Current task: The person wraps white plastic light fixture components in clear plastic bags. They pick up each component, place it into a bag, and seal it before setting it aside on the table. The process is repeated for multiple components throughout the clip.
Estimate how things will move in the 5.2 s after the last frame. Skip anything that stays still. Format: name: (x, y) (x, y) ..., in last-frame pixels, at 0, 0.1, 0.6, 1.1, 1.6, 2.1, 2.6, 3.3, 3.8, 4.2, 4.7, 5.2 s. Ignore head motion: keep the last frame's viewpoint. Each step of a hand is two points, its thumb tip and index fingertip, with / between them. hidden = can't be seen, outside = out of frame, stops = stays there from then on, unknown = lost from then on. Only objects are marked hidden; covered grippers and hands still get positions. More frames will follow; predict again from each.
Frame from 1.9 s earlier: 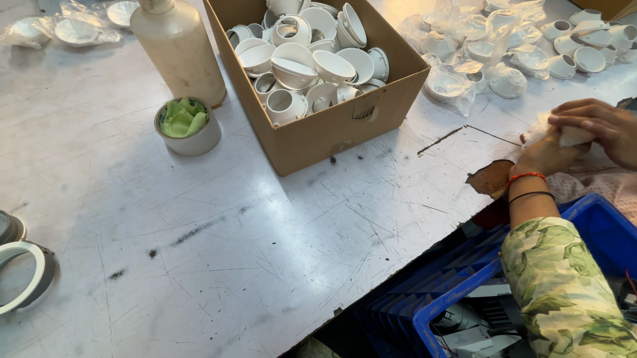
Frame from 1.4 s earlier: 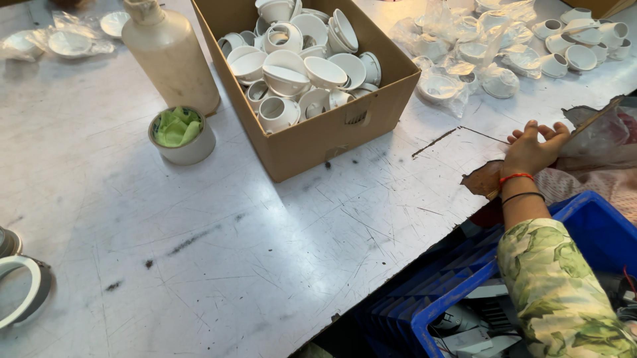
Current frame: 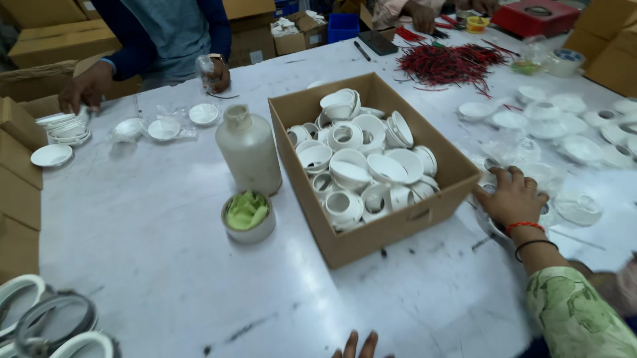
white plastic reflector cup: (517, 203) (517, 203) (517, 203) (517, 203) (517, 203) (518, 295) outside outside outside outside outside outside
white plastic reflector cup: hidden hidden (508, 254) (508, 254) (508, 254) (508, 254) (481, 287) (435, 297) (398, 347) stops
white plastic reflector cup: hidden hidden (595, 261) (595, 261) (595, 261) (583, 249) (524, 319) (351, 335) stops
right hand: (475, 190)/(494, 169) (484, 189)/(508, 176) (511, 243)/(528, 233) (503, 266)/(514, 261) (506, 245)/(519, 243) (512, 246)/(525, 244) (449, 313)/(474, 305) (414, 324)/(424, 298) outside outside outside outside

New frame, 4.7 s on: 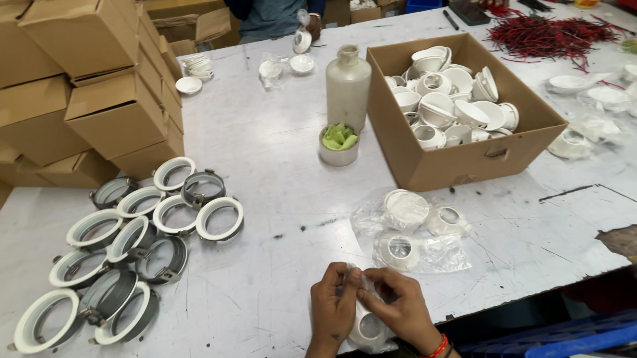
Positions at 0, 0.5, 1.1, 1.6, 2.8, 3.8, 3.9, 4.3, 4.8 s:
white plastic reflector cup: (369, 324) (383, 316) (381, 315) (383, 313) (379, 306) (342, 267) (342, 270) (347, 272) (357, 289)
crumpled clear plastic bags: (366, 303) (377, 297) (378, 297) (385, 292) (374, 286) (365, 271) (367, 273) (371, 273) (345, 277)
left hand: (356, 270)/(357, 275) (362, 274)/(359, 283) (359, 272)/(366, 275) (371, 280)/(368, 286) (342, 258)/(348, 272) (321, 263)/(332, 259) (320, 264)/(332, 260) (324, 266)/(333, 268) (311, 266)/(321, 263)
right hand: (362, 292)/(365, 276) (385, 273)/(381, 264) (387, 277)/(381, 270) (396, 268)/(394, 264) (405, 264)/(404, 255) (395, 265)/(387, 257) (390, 267)/(385, 264) (407, 269)/(392, 263) (421, 291)/(403, 294)

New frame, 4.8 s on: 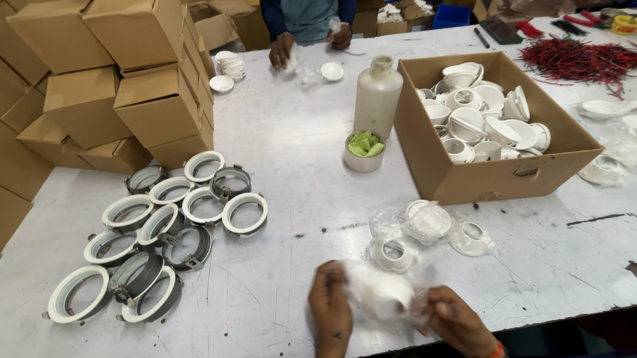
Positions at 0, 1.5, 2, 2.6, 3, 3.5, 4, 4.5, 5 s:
white plastic reflector cup: (392, 254) (392, 254) (392, 254) (371, 261) (374, 261) (381, 261) stops
crumpled clear plastic bags: (368, 283) (385, 337) (386, 334) (385, 335) (385, 338) (390, 337) (381, 328) (382, 336) (380, 331)
left hand: (336, 269)/(346, 267) (389, 301)/(383, 296) (371, 281)/(377, 288) (366, 281)/(371, 294) (366, 278)/(373, 289) (392, 302)/(389, 286) (357, 274)/(357, 277) (384, 297)/(374, 289) (361, 285)/(354, 287)
right hand: (445, 307)/(425, 308) (426, 295)/(410, 266) (396, 306)/(386, 287) (398, 305)/(398, 299) (398, 307)/(391, 297) (404, 301)/(397, 294) (417, 304)/(409, 301) (419, 309)/(411, 304) (428, 319)/(419, 315)

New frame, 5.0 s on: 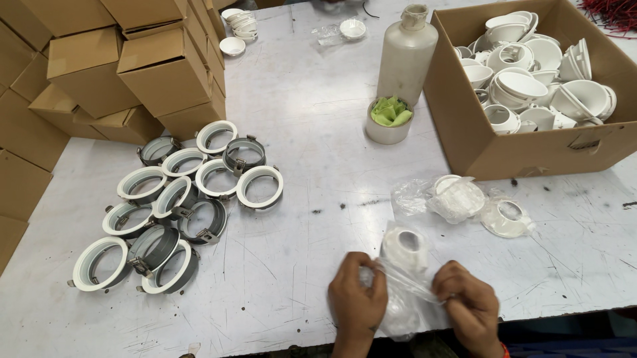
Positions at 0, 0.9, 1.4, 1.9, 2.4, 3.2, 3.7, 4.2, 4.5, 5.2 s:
white plastic reflector cup: (406, 248) (406, 240) (422, 235) (410, 279) (590, 90) (566, 105) stops
white plastic reflector cup: (507, 217) (507, 217) (507, 217) (507, 217) (507, 217) (410, 274) (416, 274) (398, 270) (394, 262) (340, 226)
crumpled clear plastic bags: (400, 313) hidden hidden (394, 314) (396, 293) (401, 330) (402, 329) (397, 322) (399, 314) (369, 305)
left hand: (381, 266)/(373, 267) (406, 306)/(413, 296) (422, 314)/(422, 305) (366, 258)/(374, 263) (368, 269)/(361, 275) (412, 285)/(406, 271) (403, 276)/(399, 290) (375, 257)/(378, 283) (382, 264)/(382, 276) (368, 247)/(309, 215)
right hand: (452, 303)/(443, 299) (407, 302)/(402, 274) (411, 293)/(425, 240) (436, 322)/(440, 279) (599, 130)/(605, 107) (413, 306)/(424, 262) (414, 298)/(423, 290) (431, 298)/(437, 297) (422, 303)/(428, 294) (405, 261)/(398, 239)

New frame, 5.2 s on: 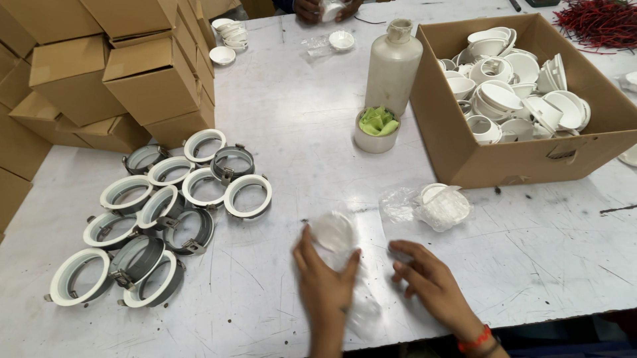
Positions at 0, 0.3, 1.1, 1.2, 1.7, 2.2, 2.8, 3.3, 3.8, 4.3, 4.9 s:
white plastic reflector cup: (333, 233) (359, 215) (374, 244) (376, 248) (442, 243) (593, 88) (527, 85) stops
white plastic reflector cup: (444, 208) (444, 208) (444, 208) (444, 208) (444, 208) (444, 208) (404, 243) (407, 244) (391, 238) (391, 245) (400, 246)
crumpled clear plastic bags: (363, 311) (351, 293) (360, 294) (365, 299) (342, 257) (377, 286) (372, 318) (385, 319) (381, 311) (384, 318) (390, 322)
left hand: (362, 253)/(303, 222) (351, 235)/(332, 227) (361, 222)/(356, 215) (361, 229)/(357, 222) (308, 220)/(313, 219) (367, 257)/(357, 248) (400, 285)/(383, 257) (407, 286)/(394, 264) (393, 263)/(387, 254) (393, 270)/(404, 264) (398, 281)/(402, 264)
right hand: (398, 267)/(392, 244) (380, 243)/(377, 223) (400, 243)/(392, 234) (398, 244)/(387, 236) (455, 231)/(441, 218) (608, 127)/(619, 109) (416, 283)/(418, 273) (417, 282)/(413, 267) (417, 279)/(420, 266) (410, 287)/(410, 280) (411, 283)/(412, 282)

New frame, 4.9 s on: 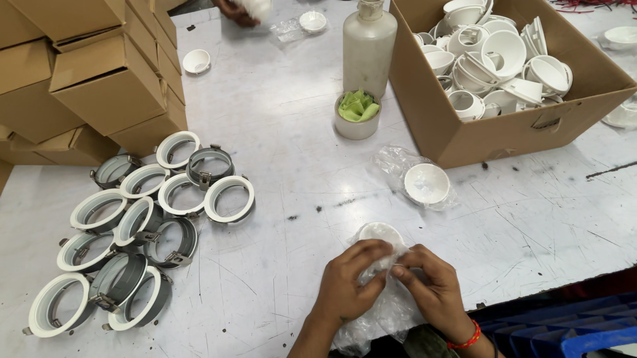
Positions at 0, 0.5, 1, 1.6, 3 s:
white plastic reflector cup: (379, 241) (371, 239) (362, 249) (370, 253) (372, 273)
crumpled clear plastic bags: (378, 316) (361, 312) (357, 318) stops
left hand: (383, 273)/(385, 256) (349, 252)/(346, 249) (350, 247)/(349, 241) (358, 243)/(345, 238) (348, 245)/(350, 260)
right hand: (396, 272)/(398, 271) (396, 285)/(399, 284) (409, 286)/(420, 261) (394, 280)/(405, 265) (416, 269)/(408, 254)

